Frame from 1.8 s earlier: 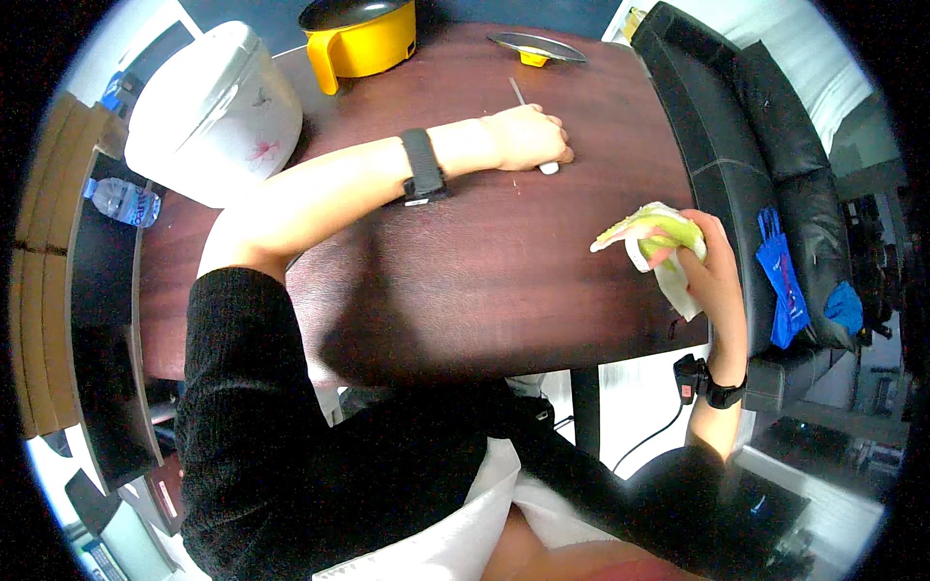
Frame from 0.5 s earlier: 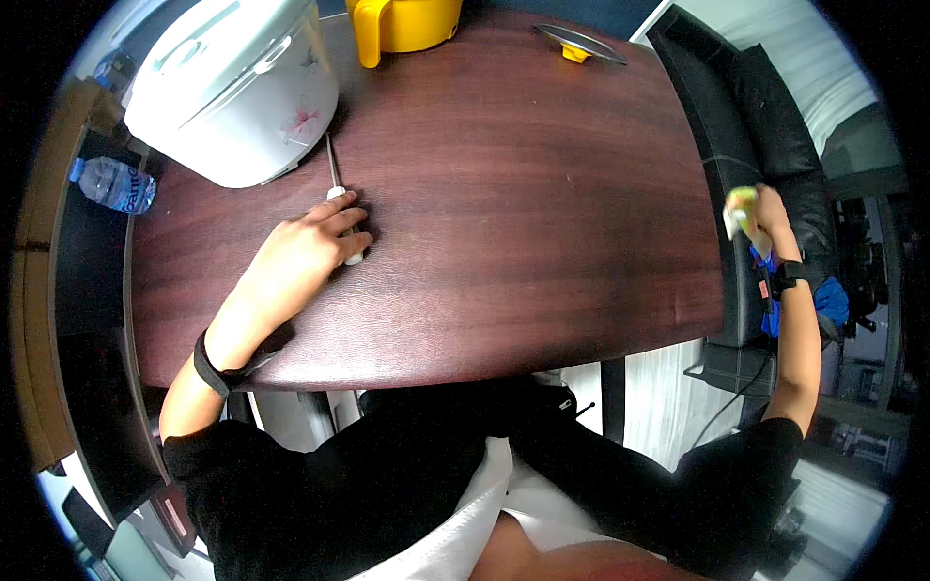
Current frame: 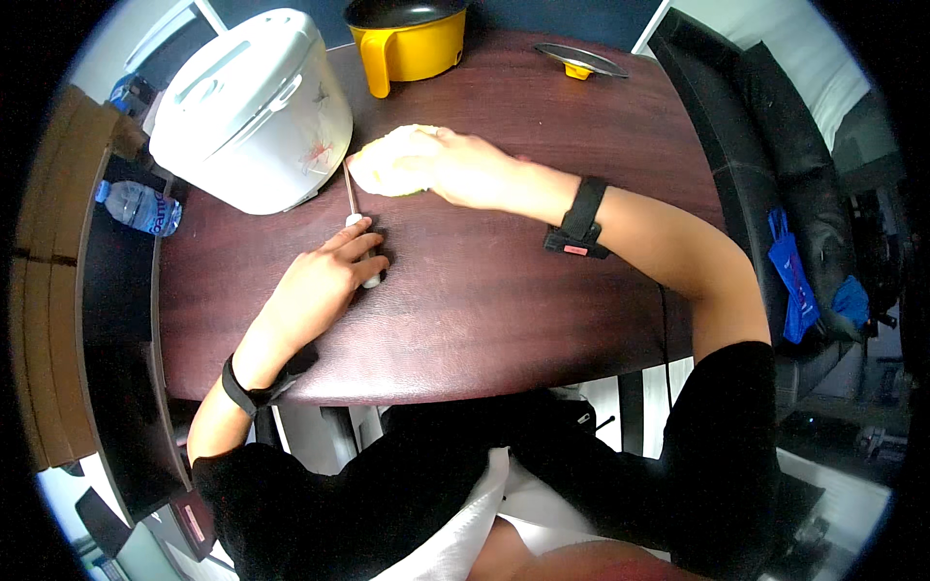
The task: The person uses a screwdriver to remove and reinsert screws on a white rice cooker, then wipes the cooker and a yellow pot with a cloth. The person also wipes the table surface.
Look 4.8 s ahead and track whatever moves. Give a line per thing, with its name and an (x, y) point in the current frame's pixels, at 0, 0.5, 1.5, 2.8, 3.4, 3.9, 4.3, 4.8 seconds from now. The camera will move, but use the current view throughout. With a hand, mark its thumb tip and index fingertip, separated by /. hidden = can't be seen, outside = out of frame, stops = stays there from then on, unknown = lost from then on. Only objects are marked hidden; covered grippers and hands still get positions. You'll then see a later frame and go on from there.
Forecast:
white-handled screwdriver: (357, 222) (359, 218) (349, 227) (366, 224) (372, 220) (375, 218) (382, 224) (382, 224)
yellow-green and white cloth: (389, 163) (769, 240) (535, 92) (776, 248) (512, 278) (761, 225) (693, 116) (620, 180)
left hand: (354, 279)/(379, 261) (359, 276)/(386, 259) (346, 291)/(375, 267) (354, 273)/(384, 256) (360, 284)/(379, 258) (366, 285)/(384, 254) (396, 273)/(410, 232) (608, 221)/(607, 143)
right hand: (429, 165)/(398, 155) (772, 215)/(775, 214) (550, 121)/(551, 102) (793, 256)/(794, 245) (557, 284)/(535, 266) (772, 226)/(773, 214) (724, 123)/(706, 109) (641, 137)/(598, 125)

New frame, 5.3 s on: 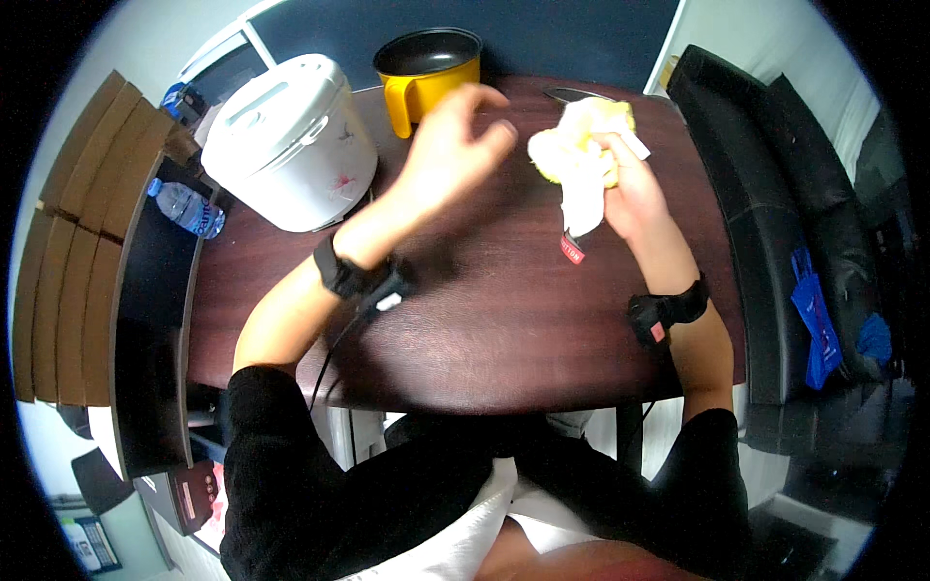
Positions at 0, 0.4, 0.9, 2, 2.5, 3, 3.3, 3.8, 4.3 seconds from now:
yellow-green and white cloth: (584, 153) (636, 123) (652, 127) (517, 213) (514, 193) (516, 180) (502, 215) (565, 212) (549, 125)
yellow pot with black interior: (427, 71) (426, 76) (451, 109) (501, 182) (504, 182) (497, 175) (503, 170) (516, 177) (500, 166)
left hand: (505, 132)/(493, 96) (401, 67)/(412, 82) (422, 108)/(437, 133) (505, 190)/(434, 211) (516, 190)/(442, 211) (482, 167)/(465, 172) (478, 165)/(469, 157) (475, 167)/(473, 149) (462, 155)/(470, 129)
right hand: (594, 132)/(584, 122) (664, 107)/(658, 106) (688, 113)/(666, 106) (499, 180)/(500, 173) (508, 174)/(505, 151) (513, 150)/(505, 149) (489, 219)/(490, 197) (563, 236)/(553, 231) (559, 147)/(542, 129)

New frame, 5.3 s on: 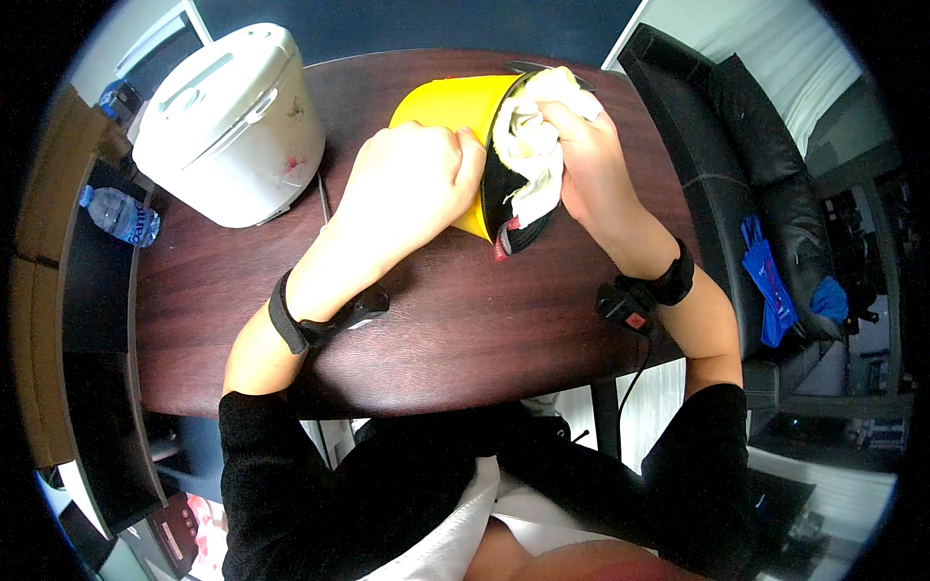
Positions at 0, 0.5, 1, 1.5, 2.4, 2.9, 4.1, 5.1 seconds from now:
yellow-green and white cloth: (535, 142) (501, 227) (537, 87) (529, 207) (552, 249) (439, 340) (694, 233) (581, 272)
yellow pot with black interior: (482, 148) (478, 145) (476, 145) (486, 148) (489, 161) (458, 155) (454, 155) (461, 136)
left hand: (472, 144)/(444, 170) (449, 122)/(417, 150) (438, 129)/(415, 145) (462, 152)/(440, 163) (445, 137)/(422, 142) (401, 95)/(396, 122) (397, 81)/(400, 129) (392, 79)/(383, 123)
right hand: (540, 100)/(527, 86) (511, 232)/(497, 219) (550, 107)/(536, 89) (520, 192)/(510, 175) (545, 233)/(523, 205) (463, 353)/(441, 343) (706, 233)/(698, 215) (670, 544)/(683, 549)

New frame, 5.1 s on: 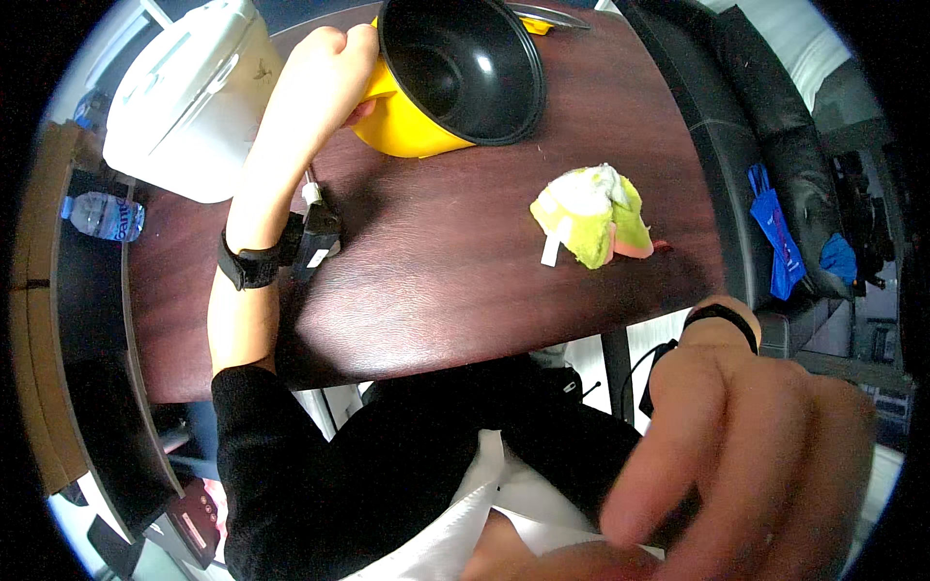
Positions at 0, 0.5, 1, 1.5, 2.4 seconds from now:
yellow-green and white cloth: (591, 215) (591, 215) (591, 215) (591, 215) (526, 126)
left hand: (364, 24)/(360, 71) (371, 26)/(359, 69) (366, 27)/(355, 69) (376, 37)/(367, 80) (409, 67)/(386, 90)
right hand: (690, 520)/(706, 533) (740, 557)/(774, 572) (704, 510)/(737, 510) (583, 203)/(583, 151) (532, 143)/(517, 114)

